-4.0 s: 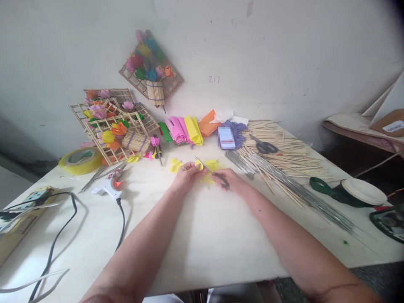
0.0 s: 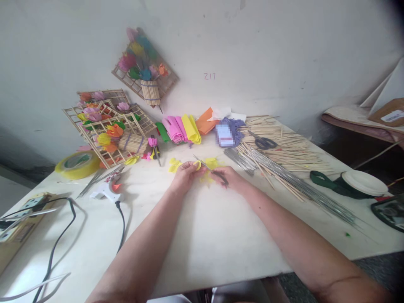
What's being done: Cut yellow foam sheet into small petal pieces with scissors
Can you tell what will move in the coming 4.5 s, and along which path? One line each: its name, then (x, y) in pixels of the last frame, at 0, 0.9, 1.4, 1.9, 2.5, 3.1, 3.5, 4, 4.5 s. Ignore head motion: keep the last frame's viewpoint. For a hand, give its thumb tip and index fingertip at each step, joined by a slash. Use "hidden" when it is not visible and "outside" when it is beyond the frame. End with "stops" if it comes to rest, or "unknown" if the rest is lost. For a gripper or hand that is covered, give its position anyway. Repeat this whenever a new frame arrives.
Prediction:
black-handled scissors: (212, 171) (213, 171) (213, 171) (221, 161) (223, 159) (218, 164) (218, 165) (220, 163) (222, 160)
small yellow foam piece: (198, 165) (198, 165) (196, 164) (191, 158) (180, 163) (178, 166) stops
left hand: (199, 164)/(198, 166) (201, 164)/(200, 167) (199, 164)/(199, 166) (192, 157)/(193, 159) (184, 162)/(182, 158) (206, 173)/(209, 171) (205, 175)/(209, 174) (204, 168)/(207, 169) (210, 171)/(217, 163)
right hand: (208, 177)/(213, 179) (210, 177)/(216, 181) (209, 177)/(215, 181) (217, 168)/(217, 166) (219, 171)/(216, 160) (215, 176)/(212, 166) (215, 176)/(213, 166) (216, 172)/(214, 163) (214, 166)/(217, 161)

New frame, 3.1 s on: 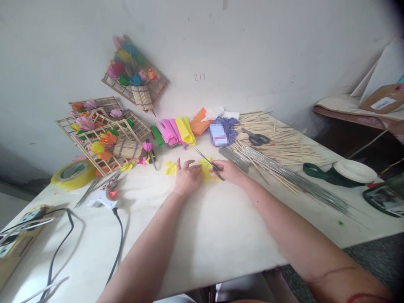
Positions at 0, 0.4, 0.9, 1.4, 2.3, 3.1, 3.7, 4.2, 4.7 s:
black-handled scissors: (212, 164) (212, 165) (214, 162) (216, 160) (213, 160) (207, 166) (213, 161) (217, 160) (219, 160)
folded yellow foam piece: hidden hidden hidden (205, 164) (204, 166) (190, 161) (198, 165) (196, 165) (204, 165)
left hand: (201, 174)/(205, 171) (200, 176)/(205, 175) (198, 169)/(202, 170) (204, 171)/(210, 163) (208, 172)/(203, 175) (191, 162)/(191, 165) (199, 166)/(196, 171) (198, 165)/(198, 169) (202, 170)/(204, 166)
right hand: (210, 176)/(207, 166) (210, 175)/(208, 166) (210, 172)/(209, 163) (208, 166)/(211, 161) (211, 171)/(208, 159) (204, 173)/(207, 175) (206, 171)/(208, 162) (211, 168)/(212, 160) (210, 164)/(214, 158)

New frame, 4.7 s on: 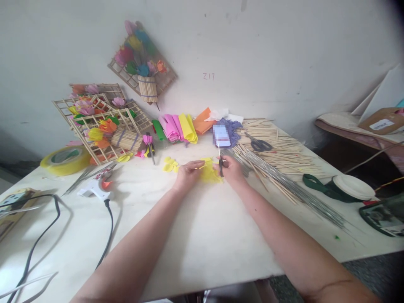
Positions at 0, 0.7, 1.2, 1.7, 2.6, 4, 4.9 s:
black-handled scissors: (221, 161) (217, 163) (216, 164) (212, 166) (205, 170) stops
folded yellow foam piece: (205, 165) (207, 165) (187, 158) stops
left hand: (203, 170)/(205, 165) (204, 166)/(206, 166) (190, 159)/(187, 165) unknown
right hand: (212, 164)/(216, 159) (208, 168)/(212, 161) (207, 168)/(210, 161) (204, 169)/(207, 166) (201, 176)/(207, 180) (201, 175)/(205, 178) (202, 175)/(202, 175)

